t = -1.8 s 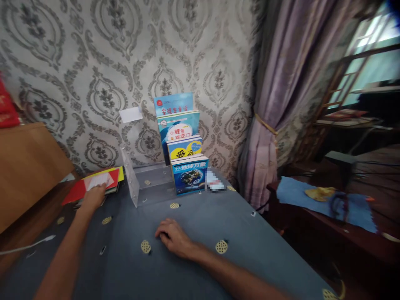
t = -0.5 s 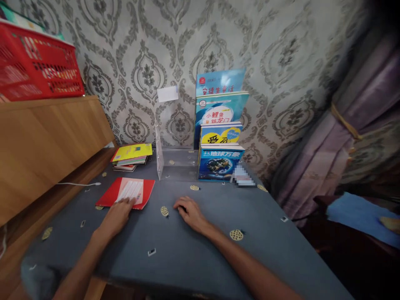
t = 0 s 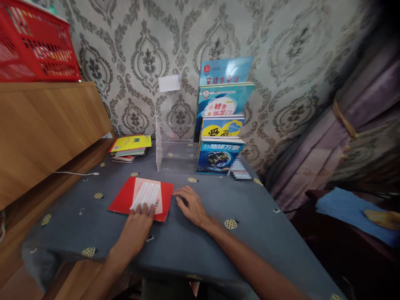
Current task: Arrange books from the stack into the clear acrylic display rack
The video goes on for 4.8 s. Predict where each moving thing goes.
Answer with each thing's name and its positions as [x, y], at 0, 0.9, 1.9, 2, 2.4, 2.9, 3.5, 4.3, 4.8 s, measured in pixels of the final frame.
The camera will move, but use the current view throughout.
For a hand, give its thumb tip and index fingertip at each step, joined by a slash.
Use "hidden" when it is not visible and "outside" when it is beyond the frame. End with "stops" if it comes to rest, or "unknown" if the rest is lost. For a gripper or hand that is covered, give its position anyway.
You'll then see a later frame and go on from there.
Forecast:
red picture puzzle book: [143, 198] [192, 206] stops
left hand: [142, 218]/[154, 206] [201, 233]/[205, 230] [169, 193]/[172, 186] [169, 194]/[172, 186] [176, 193]/[185, 187] [167, 218]/[187, 212] [161, 206]/[174, 200] [157, 228]/[172, 227] [193, 230]/[209, 230]
right hand: [177, 197]/[171, 197] [190, 205]/[182, 201] [202, 202]/[200, 189] [205, 202]/[202, 189] [205, 202]/[202, 189] [204, 202]/[201, 189] [204, 202]/[201, 190] [204, 202]/[202, 190] [210, 191]/[203, 184]

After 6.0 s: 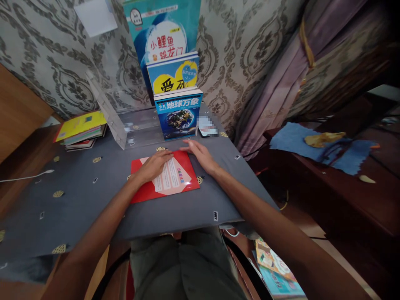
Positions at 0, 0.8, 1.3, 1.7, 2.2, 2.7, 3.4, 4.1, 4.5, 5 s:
red picture puzzle book: [164, 175] [161, 177] [163, 176] [153, 171] [165, 181] stops
left hand: [162, 161]/[175, 156] [166, 198]/[171, 185] [136, 184]/[140, 193] [123, 162]/[130, 165] [137, 169]/[138, 173] [144, 169]/[147, 164] [145, 169]/[148, 162] [180, 196]/[190, 191] [173, 203]/[185, 202] [152, 182]/[157, 172]
right hand: [189, 141]/[180, 141] [177, 166]/[175, 158] [202, 168]/[187, 165] [174, 174]/[173, 168] [179, 175]/[179, 170] [153, 169]/[138, 161] [180, 152]/[172, 147] [176, 154]/[172, 147] [177, 155]/[173, 146] [141, 250]/[135, 218]

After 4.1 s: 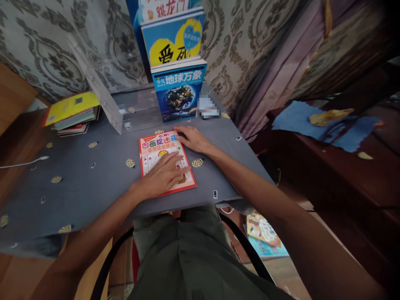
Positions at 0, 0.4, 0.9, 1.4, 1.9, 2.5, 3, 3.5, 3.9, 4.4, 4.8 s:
red picture puzzle book: [166, 162] [165, 161] [166, 161] [163, 164] [168, 165] [167, 165] [152, 171] [150, 164] stops
left hand: [182, 177]/[191, 172] [174, 184]/[187, 182] [153, 165]/[157, 156] [153, 163]/[157, 155] [151, 147]/[153, 141] [144, 144]/[146, 139] [150, 140]/[156, 137] [182, 160]/[177, 156] [182, 157]/[181, 155] stops
right hand: [176, 136]/[171, 129] [177, 138]/[173, 129] [145, 227]/[138, 199] [189, 185]/[181, 177] [169, 142]/[164, 136] [175, 139]/[171, 133] [179, 134]/[173, 134] [180, 135]/[172, 136] [181, 135]/[173, 137] [181, 136]/[172, 138] [179, 145]/[181, 154]

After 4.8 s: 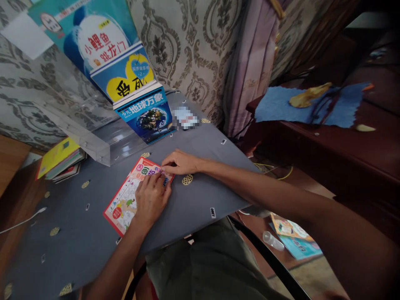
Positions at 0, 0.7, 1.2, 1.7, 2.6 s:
red picture puzzle book: [138, 197] [136, 199] [130, 193] stops
left hand: [168, 181]/[167, 176] [142, 250]/[133, 216] [142, 229]/[139, 210] [135, 226]/[142, 214] [133, 217]/[137, 204]
right hand: [162, 169]/[167, 176] [163, 175]/[157, 173] [152, 166]/[147, 167] [141, 197]/[140, 199] [146, 232]/[130, 196]

